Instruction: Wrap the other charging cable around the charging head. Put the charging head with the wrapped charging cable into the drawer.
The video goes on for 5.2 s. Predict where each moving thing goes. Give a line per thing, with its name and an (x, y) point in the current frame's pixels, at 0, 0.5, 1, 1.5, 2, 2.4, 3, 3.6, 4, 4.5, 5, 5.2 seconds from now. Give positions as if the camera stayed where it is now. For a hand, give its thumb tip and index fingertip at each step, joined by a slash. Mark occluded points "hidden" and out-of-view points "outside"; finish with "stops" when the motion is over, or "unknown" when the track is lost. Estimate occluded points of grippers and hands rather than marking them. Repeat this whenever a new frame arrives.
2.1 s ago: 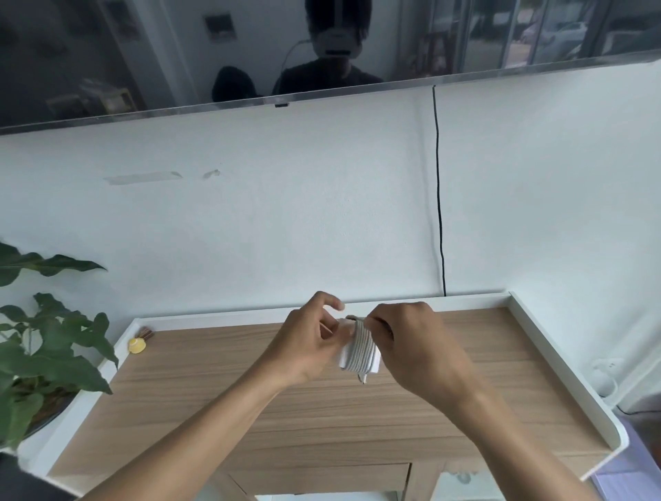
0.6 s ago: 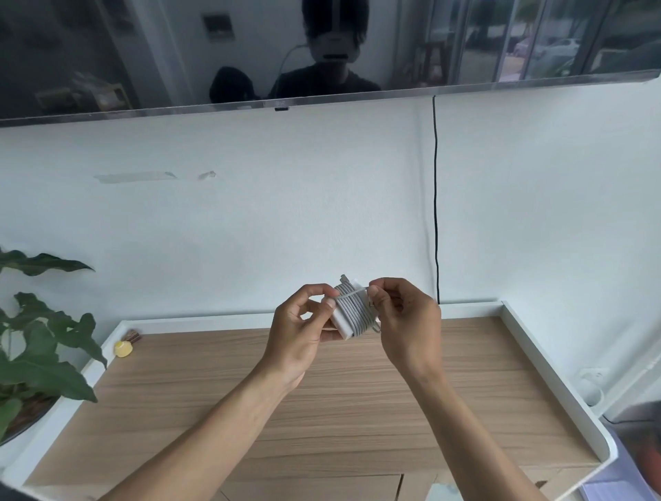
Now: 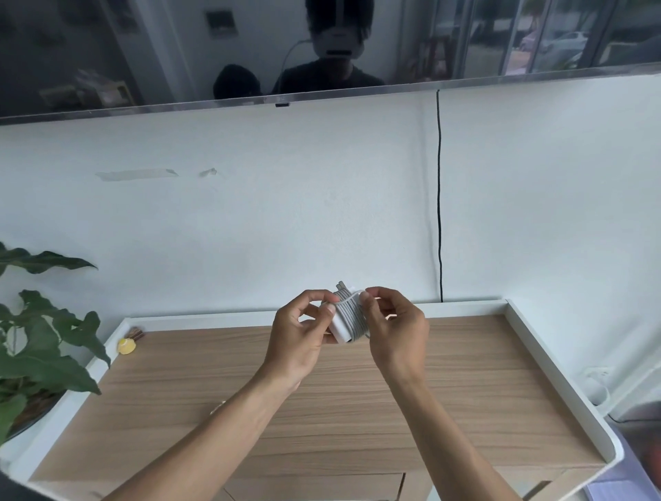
white rectangular charger with wrapped cable: (349, 315) (354, 319) (354, 325) (349, 334) (350, 333) (347, 329) (322, 332) (225, 337) (215, 355) (226, 380) stops
left hand: (333, 304)/(338, 304) (335, 308)/(342, 306) (336, 316)/(342, 311) (334, 326)/(341, 321) (336, 324)/(341, 315) (332, 319)/(339, 312) (304, 332)/(298, 322) (221, 361)/(212, 317) (209, 372)/(204, 342) (220, 392)/(218, 368) (201, 394)/(214, 357) (207, 373)/(213, 348)
right hand: (367, 292)/(364, 295) (349, 331)/(361, 306) (340, 349)/(360, 321) (322, 360)/(358, 328) (327, 350)/(361, 327) (324, 346)/(353, 318) (309, 357)/(341, 297) (218, 357)/(229, 300) (212, 366)/(217, 323) (225, 384)/(230, 347) (240, 379)/(242, 349) (245, 370)/(254, 356)

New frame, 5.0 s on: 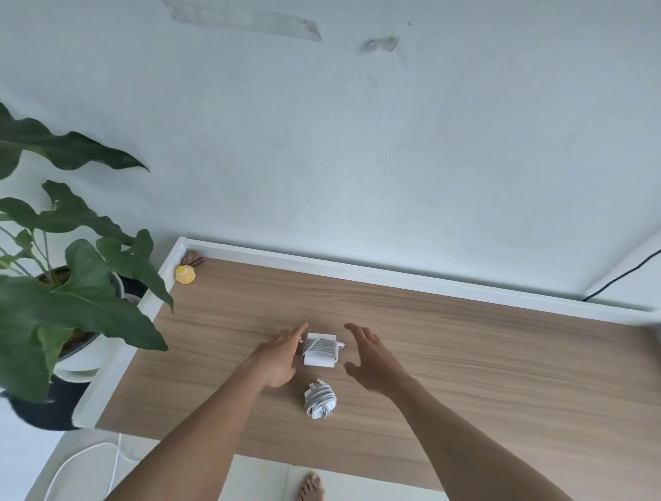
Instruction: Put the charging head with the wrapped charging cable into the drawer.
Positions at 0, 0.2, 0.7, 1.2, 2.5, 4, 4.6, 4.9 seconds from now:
white drawer with wooden front: (428, 500) (428, 500) (428, 500) (428, 500) (379, 456) outside outside outside
left hand: (292, 367)/(305, 321) (307, 350)/(310, 314) (464, 418)/(462, 400) outside/(469, 478) (317, 460)/(340, 456) outside outside outside
right hand: (346, 364)/(346, 323) (361, 361)/(366, 337) (525, 447)/(514, 436) outside outside/(405, 463) outside outside outside

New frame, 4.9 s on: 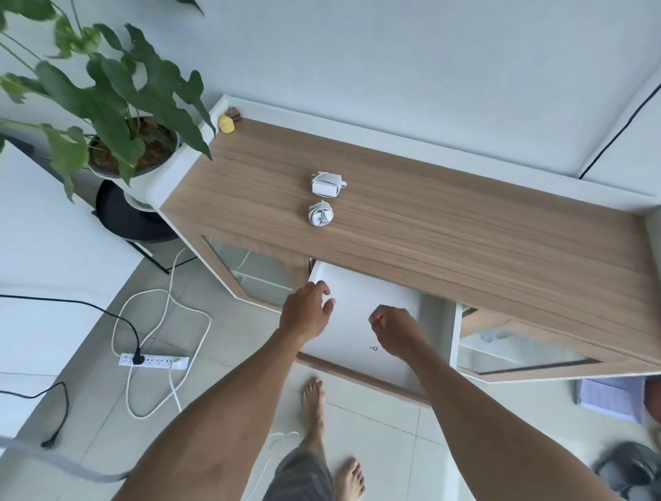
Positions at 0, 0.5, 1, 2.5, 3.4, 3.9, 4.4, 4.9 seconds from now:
white rectangular charger with wrapped cable: (327, 185) (327, 185) (325, 183) (380, 315) (382, 321) (384, 329) stops
round white charger and cable bundle: (320, 214) (319, 212) (321, 214) (350, 307) (347, 306) stops
white drawer with wooden front: (364, 380) (364, 380) (364, 380) (364, 380) (364, 380) (364, 380) (358, 373) (360, 362)
left hand: (332, 298)/(326, 293) (329, 223)/(307, 197) (328, 225)/(317, 205) (355, 319)/(347, 298) (349, 325)/(341, 290) (348, 330)/(346, 333) (290, 351)/(292, 363) (277, 328)/(308, 347)
right hand: (380, 321)/(370, 325) (345, 191)/(353, 174) (323, 191)/(331, 170) (371, 325)/(390, 310) (384, 331)/(399, 314) (403, 346)/(398, 343) (416, 376)/(404, 386) (454, 366)/(430, 375)

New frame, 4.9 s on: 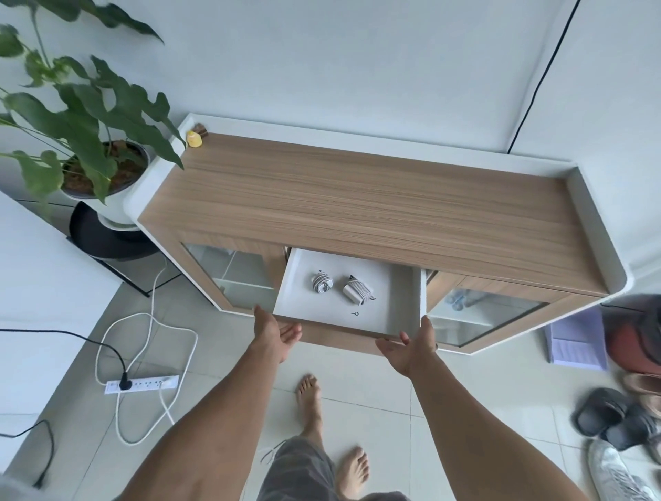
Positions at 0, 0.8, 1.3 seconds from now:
white drawer with wooden front: (343, 337) (356, 288) (356, 283)
left hand: (259, 305)/(290, 321) (294, 246)/(307, 266) (313, 233)/(313, 250)
right hand: (417, 312)/(400, 328) (422, 259)/(390, 281) (388, 246)/(384, 257)

